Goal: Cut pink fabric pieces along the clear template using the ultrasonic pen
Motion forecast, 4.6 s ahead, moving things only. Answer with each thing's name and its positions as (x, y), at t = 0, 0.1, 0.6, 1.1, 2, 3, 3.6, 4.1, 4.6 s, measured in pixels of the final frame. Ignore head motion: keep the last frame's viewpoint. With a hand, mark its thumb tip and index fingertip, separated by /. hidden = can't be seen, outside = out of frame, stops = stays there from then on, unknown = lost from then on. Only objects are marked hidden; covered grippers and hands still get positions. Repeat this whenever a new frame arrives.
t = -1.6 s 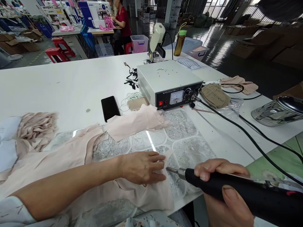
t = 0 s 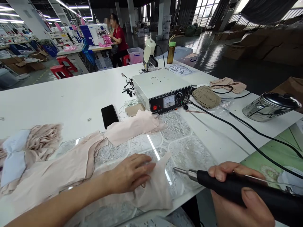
black ultrasonic pen: (253, 194) (256, 194) (256, 198) (224, 179) stops
sheer pink fabric piece: (128, 189) (127, 190) (121, 191) (119, 189) (66, 203) (55, 198) (93, 167) (92, 166) (109, 199)
left hand: (149, 179)/(156, 168) (145, 180)/(147, 172) (143, 182)/(143, 184) (144, 183)/(142, 184) (63, 183)/(73, 183) (21, 200)/(34, 202) (126, 146)/(126, 139) (109, 163)/(111, 165) (99, 214)/(97, 224)
right hand: (241, 186)/(237, 178) (241, 186)/(240, 176) (244, 191)/(242, 176) (180, 195)/(175, 185) (121, 170)/(116, 175) (77, 168)/(89, 172) (140, 142)/(144, 141) (139, 157)/(131, 147) (166, 168)/(159, 166)

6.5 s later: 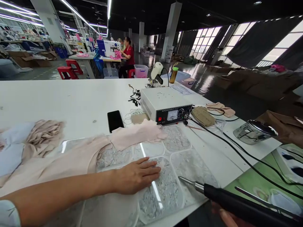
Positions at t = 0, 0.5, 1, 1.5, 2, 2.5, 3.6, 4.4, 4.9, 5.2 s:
black ultrasonic pen: hidden hidden hidden (198, 156) (195, 154) (192, 154) (181, 153) (188, 158) (194, 158) (208, 159)
left hand: (151, 184)/(160, 177) (152, 185)/(158, 175) (152, 183)/(158, 175) (151, 184)/(158, 175) (151, 183)/(157, 175) (151, 185)/(158, 176) (152, 183)/(157, 174) (151, 184)/(158, 176) (152, 184)/(158, 175) (148, 178)/(155, 173)

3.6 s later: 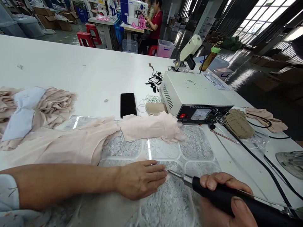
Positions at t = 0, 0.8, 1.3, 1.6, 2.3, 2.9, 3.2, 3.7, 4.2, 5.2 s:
black ultrasonic pen: (241, 204) (249, 214) (264, 220) outside outside (294, 225) (286, 220) outside outside outside
left hand: (159, 190)/(167, 181) (158, 190)/(166, 182) (159, 191)/(167, 182) (156, 184)/(164, 179) (159, 182)/(167, 178) (155, 179)/(159, 174) (156, 180)/(156, 174) (156, 180)/(153, 175) (156, 181)/(154, 177) (154, 183)/(153, 180)
right hand: (234, 193)/(229, 188) (245, 207)/(238, 199) (240, 201)/(240, 194) (242, 200)/(245, 193) (250, 193)/(248, 187) (249, 192)/(248, 184) (248, 191)/(247, 183) (254, 207)/(250, 193) (241, 206)/(235, 193) (231, 209)/(225, 201)

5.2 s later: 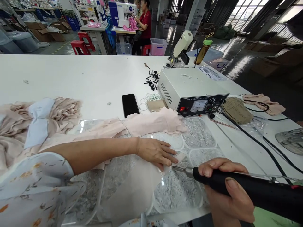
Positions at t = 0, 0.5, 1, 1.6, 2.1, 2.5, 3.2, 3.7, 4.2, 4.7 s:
black ultrasonic pen: (246, 190) (242, 190) (241, 192) (282, 209) outside outside outside (292, 226) (296, 221) (292, 213)
sheer pink fabric piece: (137, 185) (137, 185) (137, 185) (139, 189) (140, 181) (152, 180) stops
left hand: (162, 172)/(162, 170) (163, 172)/(163, 169) (166, 173)/(163, 170) (166, 169)/(165, 165) (159, 183)/(167, 177) (173, 181)/(181, 175) (178, 185)/(183, 174) (179, 186)/(192, 177) (180, 185)/(186, 175) (181, 183)/(185, 175)
right hand: (229, 178)/(224, 172) (223, 178)/(218, 172) (222, 181)/(217, 175) (249, 186)/(244, 176) (259, 207)/(250, 194) outside (278, 221)/(273, 206) (264, 206)/(258, 192) (270, 202)/(260, 187) (270, 198)/(259, 184)

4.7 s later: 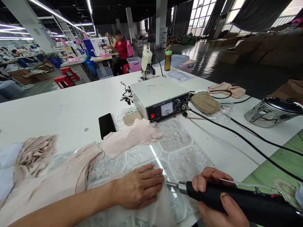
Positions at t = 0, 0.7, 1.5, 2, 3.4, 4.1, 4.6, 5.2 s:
black ultrasonic pen: (241, 202) (240, 201) (237, 201) (237, 202) (234, 196) (240, 199) (256, 216) (265, 226)
left hand: (158, 199)/(164, 188) (159, 188)/(168, 182) (158, 187)/(166, 181) (159, 188)/(166, 181) (159, 187)/(166, 181) (159, 187)/(165, 181) (159, 188)/(167, 182) (159, 190)/(169, 185)
right hand: (224, 191)/(215, 178) (226, 192)/(216, 179) (224, 191)/(215, 180) (225, 192)/(216, 180) (221, 185)/(217, 180) (224, 188)/(218, 181) (236, 203)/(225, 192) (240, 211)/(227, 199)

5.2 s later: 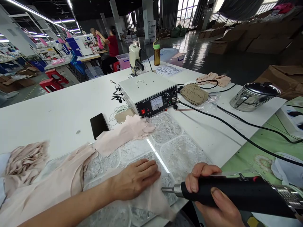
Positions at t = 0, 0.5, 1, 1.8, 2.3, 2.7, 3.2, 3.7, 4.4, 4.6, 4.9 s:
black ultrasonic pen: (234, 194) (235, 198) (229, 187) (223, 181) (226, 187) (233, 192) (237, 204) (238, 212) (235, 215) (240, 216) (233, 209)
sheer pink fabric piece: (133, 194) (133, 194) (133, 194) (133, 194) (133, 194) (130, 189) (128, 190) (128, 189) stops
left hand: (152, 180)/(161, 174) (152, 183)/(161, 179) (151, 183)/(161, 180) (152, 183)/(161, 180) (151, 184)/(161, 181) (148, 181)/(159, 180) (147, 181)/(158, 178) (149, 198)/(160, 190) (149, 203)/(157, 193) stops
right hand: (216, 185)/(206, 177) (218, 192)/(206, 182) (211, 177)/(205, 169) (205, 175)/(202, 169) (207, 180)/(204, 174) (216, 183)/(208, 175) (213, 193)/(205, 184) (215, 202)/(207, 191) (213, 204)/(204, 193) (218, 203)/(209, 192) (209, 196)/(204, 187)

